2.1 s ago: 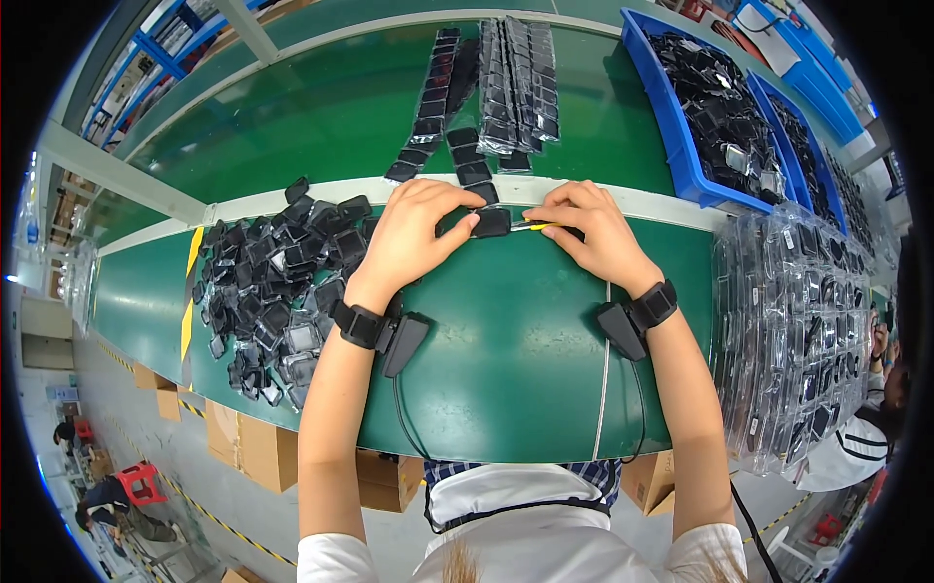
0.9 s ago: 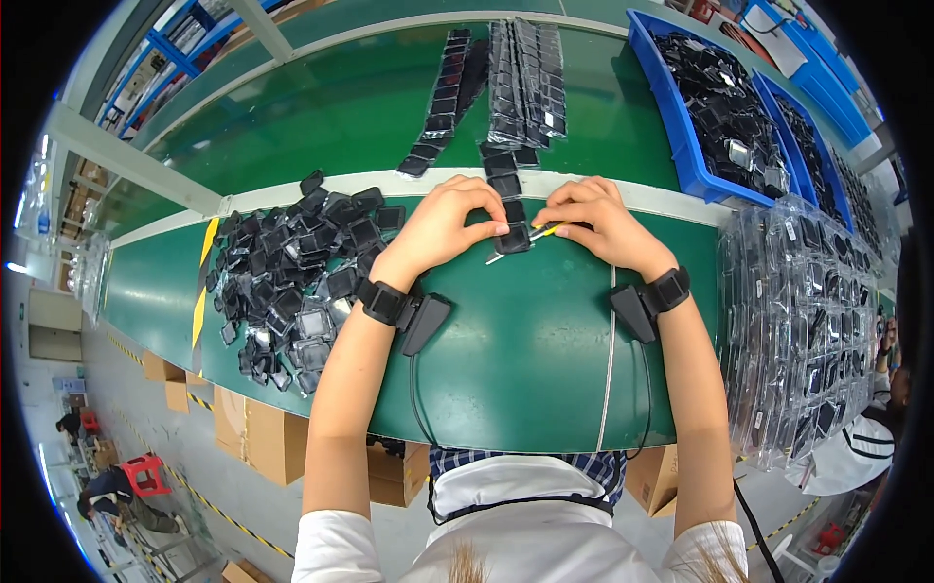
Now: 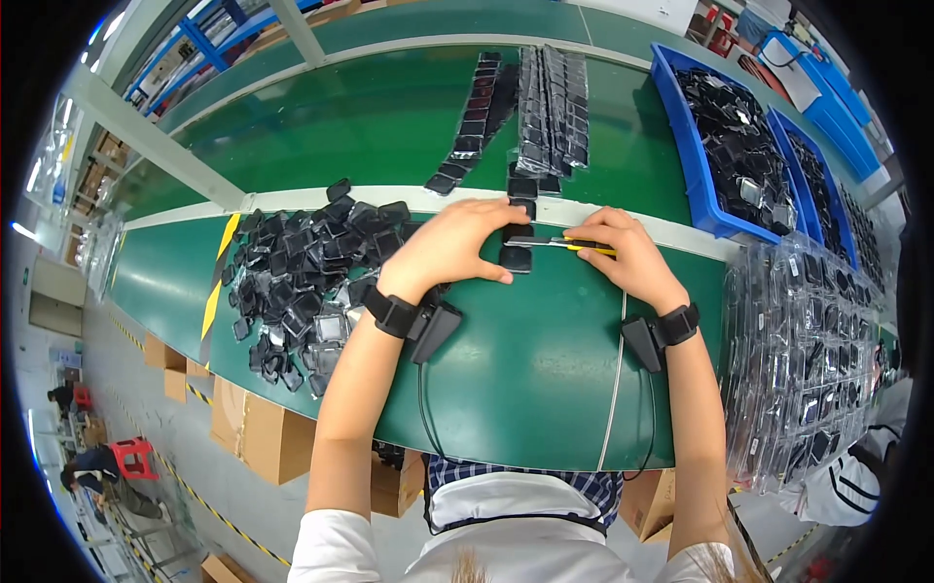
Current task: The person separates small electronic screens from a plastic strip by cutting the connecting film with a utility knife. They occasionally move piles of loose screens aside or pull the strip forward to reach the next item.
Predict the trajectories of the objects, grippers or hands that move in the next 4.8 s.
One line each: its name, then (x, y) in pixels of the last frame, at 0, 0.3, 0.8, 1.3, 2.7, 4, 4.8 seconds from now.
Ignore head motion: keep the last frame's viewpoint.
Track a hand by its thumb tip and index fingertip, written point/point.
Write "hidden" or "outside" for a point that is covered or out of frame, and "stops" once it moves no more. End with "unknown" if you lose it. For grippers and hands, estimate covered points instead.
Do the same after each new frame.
yellow utility knife: (569, 243) (573, 253) (564, 248) (549, 250) (542, 226) (540, 225) (559, 231)
short strip of black screens: (520, 222) (530, 211) (526, 212) (519, 214) (494, 210) (495, 211) (505, 212)
left hand: (506, 275)/(526, 212) (527, 265)/(524, 241) (520, 237)/(517, 228) (510, 238)/(509, 229) (480, 241)/(499, 199) (484, 242)/(498, 199) (495, 245)/(509, 203)
right hand: (585, 254)/(573, 232) (584, 264)/(571, 246) (573, 260)/(559, 243) (566, 254)/(551, 244) (531, 246)/(519, 228) (531, 243)/(523, 229) (547, 248)/(539, 233)

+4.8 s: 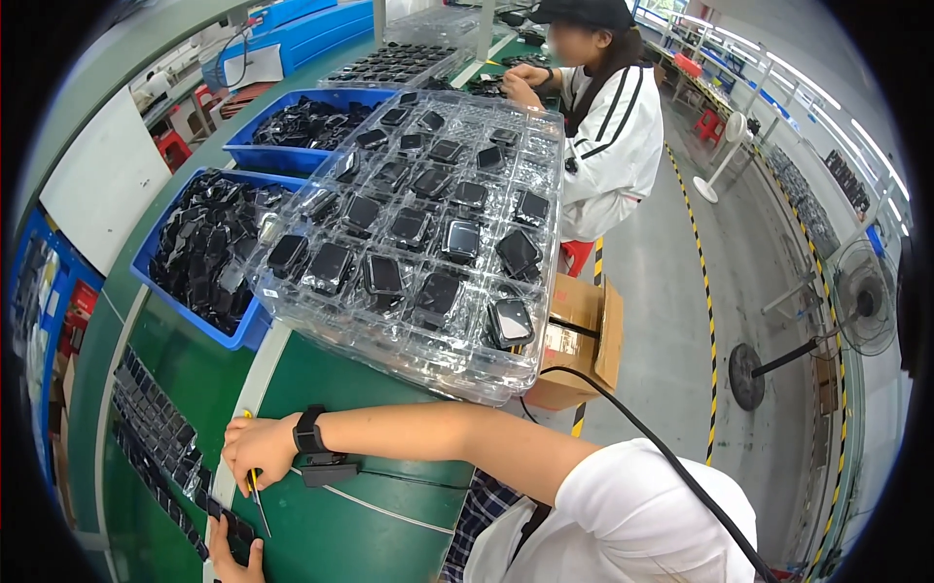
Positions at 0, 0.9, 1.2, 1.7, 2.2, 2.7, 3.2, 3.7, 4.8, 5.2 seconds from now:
yellow utility knife: (252, 478) (256, 473) (275, 489) (275, 495) (278, 469) (270, 483) (272, 487) (278, 473) (269, 489) (266, 491)
short strip of black screens: (229, 525) (247, 530) (254, 523) (257, 518) (256, 523) (255, 522) (254, 509) (259, 512) (261, 519) (266, 516)
small black screen: hidden hidden hidden (281, 526) (270, 546) hidden hidden hidden hidden hidden
left hand: (255, 542)/(223, 517) (273, 545)/(260, 540) (267, 530)/(257, 527) (275, 526)/(263, 525) (263, 543)/(254, 546) (284, 544)/(248, 517) (257, 515)/(248, 516) stops
right hand: (266, 493)/(252, 497) (268, 470)/(246, 474) (286, 484)/(270, 494) (284, 488)/(269, 498) (285, 464)/(273, 473) (280, 480)/(264, 486) (282, 484)/(266, 493) (282, 465)/(270, 479) (277, 482)/(263, 491) (274, 486)/(261, 494)

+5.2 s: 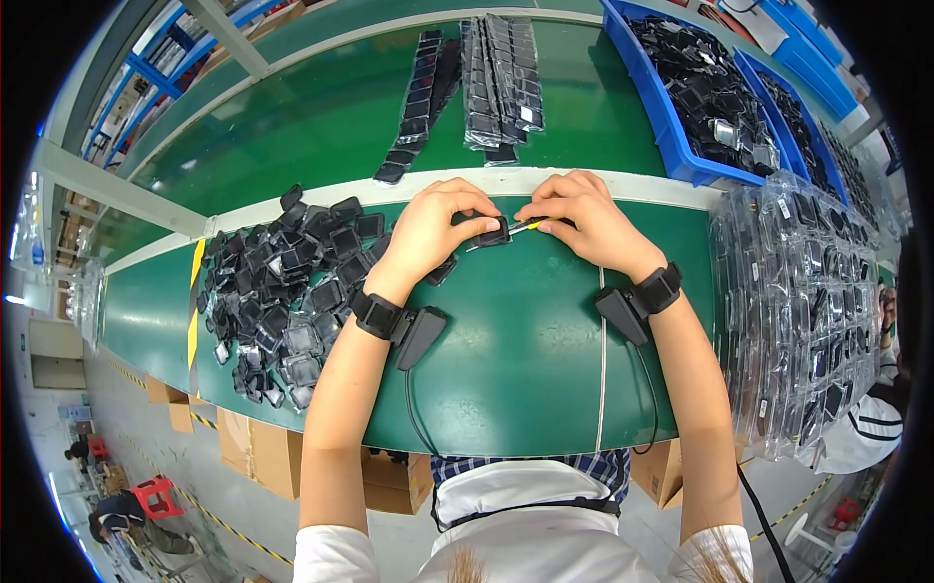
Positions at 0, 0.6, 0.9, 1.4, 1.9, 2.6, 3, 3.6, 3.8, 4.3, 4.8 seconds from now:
yellow utility knife: (530, 224) (535, 228) (568, 227) (594, 216) (603, 213) (603, 211) (604, 210) (600, 209) (600, 210) (594, 211) (589, 211)
pile of loose black screens: (280, 291) (280, 291) (280, 291) (280, 291) (258, 308) (297, 296) (273, 307) (294, 280) (295, 277) (262, 305) (267, 299)
right hand: (541, 233)/(523, 220) (546, 234)/(528, 225) (579, 234)/(558, 226) (604, 226)/(583, 215) (612, 220)/(594, 210) (614, 219)/(595, 207) (615, 219)/(597, 207) (612, 216)/(593, 204) (610, 217)/(592, 204) stops

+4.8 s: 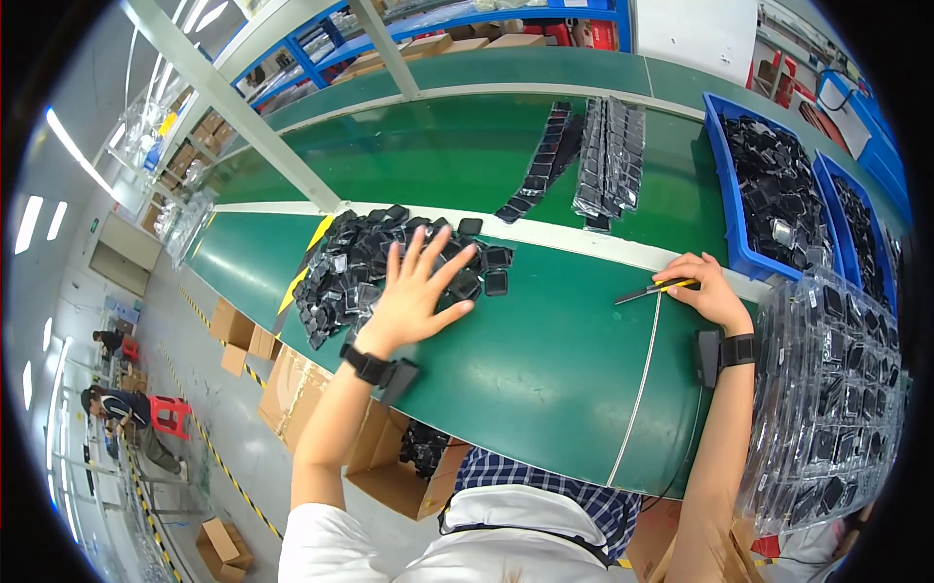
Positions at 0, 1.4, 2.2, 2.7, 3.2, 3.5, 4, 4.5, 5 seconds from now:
yellow utility knife: (658, 287) (662, 291) (660, 293) (653, 257) (621, 288) (616, 302) (628, 286) (618, 291) (621, 293)
long strip of black screens: (541, 163) (546, 158) (538, 164) (540, 210) (550, 220) (550, 226) (566, 226) (561, 203) (560, 193)
left hand: (469, 306)/(473, 254) (540, 215)/(533, 214) (540, 211)/(542, 198) (551, 277)/(551, 266) (562, 294)/(564, 278) (566, 309)/(575, 293) (555, 286)/(553, 254) (564, 268)/(562, 238) (581, 257)/(572, 203)
right hand: (669, 295)/(657, 283) (667, 303)/(655, 286) (670, 296)/(659, 281) (661, 270)/(651, 248) (618, 262)/(597, 256) (606, 275)/(587, 274) (621, 260)/(598, 258) (610, 266)/(586, 262) (612, 268)/(590, 262)

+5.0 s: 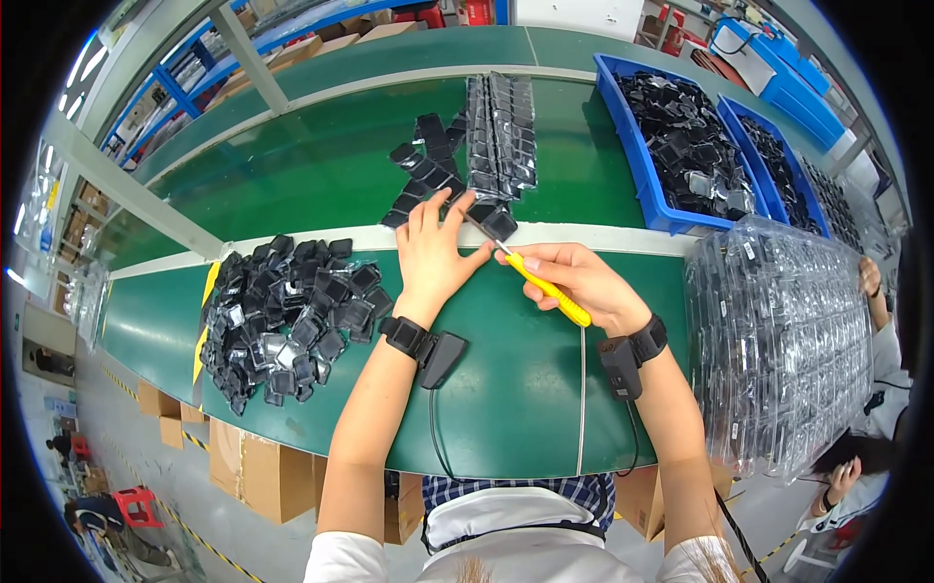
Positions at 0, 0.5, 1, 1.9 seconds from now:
yellow utility knife: (537, 281) (533, 279) (568, 254) (545, 260)
long strip of black screens: (450, 187) (441, 182) (435, 190) (445, 231)
left hand: (484, 247)/(464, 194) (490, 223)/(477, 210) (457, 241)/(452, 229) (456, 314)/(461, 270)
right hand: (522, 259)/(496, 255) (520, 260)/(496, 256) (552, 230)/(530, 226) (527, 229)/(513, 226)

